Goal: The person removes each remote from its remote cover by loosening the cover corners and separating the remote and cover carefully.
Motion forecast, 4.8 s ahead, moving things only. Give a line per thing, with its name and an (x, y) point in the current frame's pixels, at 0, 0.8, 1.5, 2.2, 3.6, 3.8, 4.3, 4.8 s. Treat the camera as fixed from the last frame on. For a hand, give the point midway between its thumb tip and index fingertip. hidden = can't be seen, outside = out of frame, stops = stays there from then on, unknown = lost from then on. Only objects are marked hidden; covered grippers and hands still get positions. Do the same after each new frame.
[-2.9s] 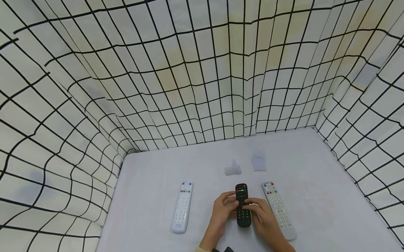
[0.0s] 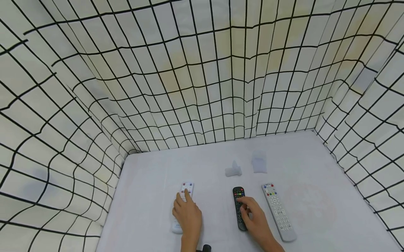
white remote in clear cover: (182, 207) (192, 204) (220, 209) (230, 216) (220, 204) (221, 204) (224, 203) (235, 213)
left hand: (183, 196) (189, 200) (215, 208) (223, 213) (207, 194) (207, 194) (208, 193) (214, 206)
right hand: (230, 203) (229, 202) (227, 198) (229, 201) (225, 206) (223, 207) (229, 204) (245, 193)

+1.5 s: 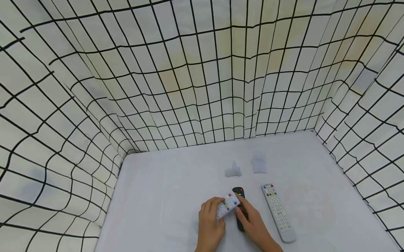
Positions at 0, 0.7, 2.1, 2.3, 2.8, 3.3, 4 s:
white remote in clear cover: (220, 210) (230, 217) (220, 204) (221, 205) (224, 204) (235, 214) (233, 227)
left hand: (215, 209) (223, 214) (207, 194) (207, 195) (208, 194) (214, 207) (227, 207)
right hand: (227, 199) (229, 202) (225, 206) (223, 208) (228, 205) (245, 193) (229, 206)

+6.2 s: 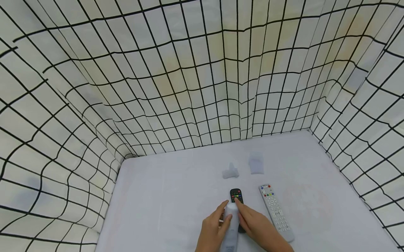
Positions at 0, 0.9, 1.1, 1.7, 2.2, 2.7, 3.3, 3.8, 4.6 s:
white remote in clear cover: (231, 228) (232, 228) (232, 228) (232, 229) (228, 227) (227, 227) (229, 226) (227, 227) (224, 222)
left hand: (223, 206) (225, 213) (226, 213) (226, 216) (220, 209) (218, 209) (213, 211) (206, 208) (208, 208)
right hand: (228, 207) (231, 206) (232, 208) (232, 209) (229, 208) (224, 213) (220, 216) (219, 220) (218, 218)

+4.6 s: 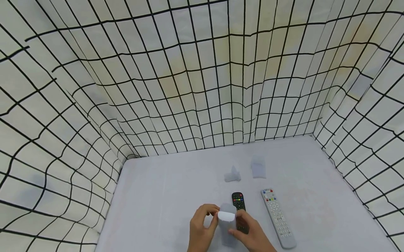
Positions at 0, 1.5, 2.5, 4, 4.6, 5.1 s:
white remote in clear cover: (227, 225) (224, 238) (223, 241) (227, 240) (223, 241) (221, 239)
left hand: (211, 210) (213, 223) (212, 228) stops
right hand: (220, 221) (222, 230) (222, 232) (224, 234) stops

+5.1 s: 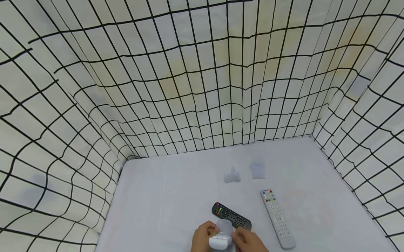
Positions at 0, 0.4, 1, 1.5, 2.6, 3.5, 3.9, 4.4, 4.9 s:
white remote in clear cover: (221, 239) (220, 232) (223, 229) (225, 234) (226, 237) (229, 242) (229, 242) (223, 232) (221, 225)
left hand: (211, 229) (210, 227) (209, 224) (212, 228) (213, 233) (212, 237) (212, 237) (209, 233) (212, 229)
right hand: (224, 236) (221, 234) (219, 232) (223, 232) (223, 232) (225, 237) (225, 237) (224, 232) (221, 227)

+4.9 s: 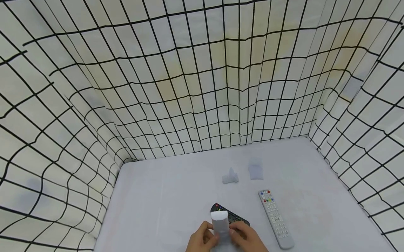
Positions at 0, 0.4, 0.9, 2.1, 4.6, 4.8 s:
white remote in clear cover: (220, 227) (219, 232) (222, 241) (219, 232) stops
right hand: (220, 228) (218, 236) (217, 235) stops

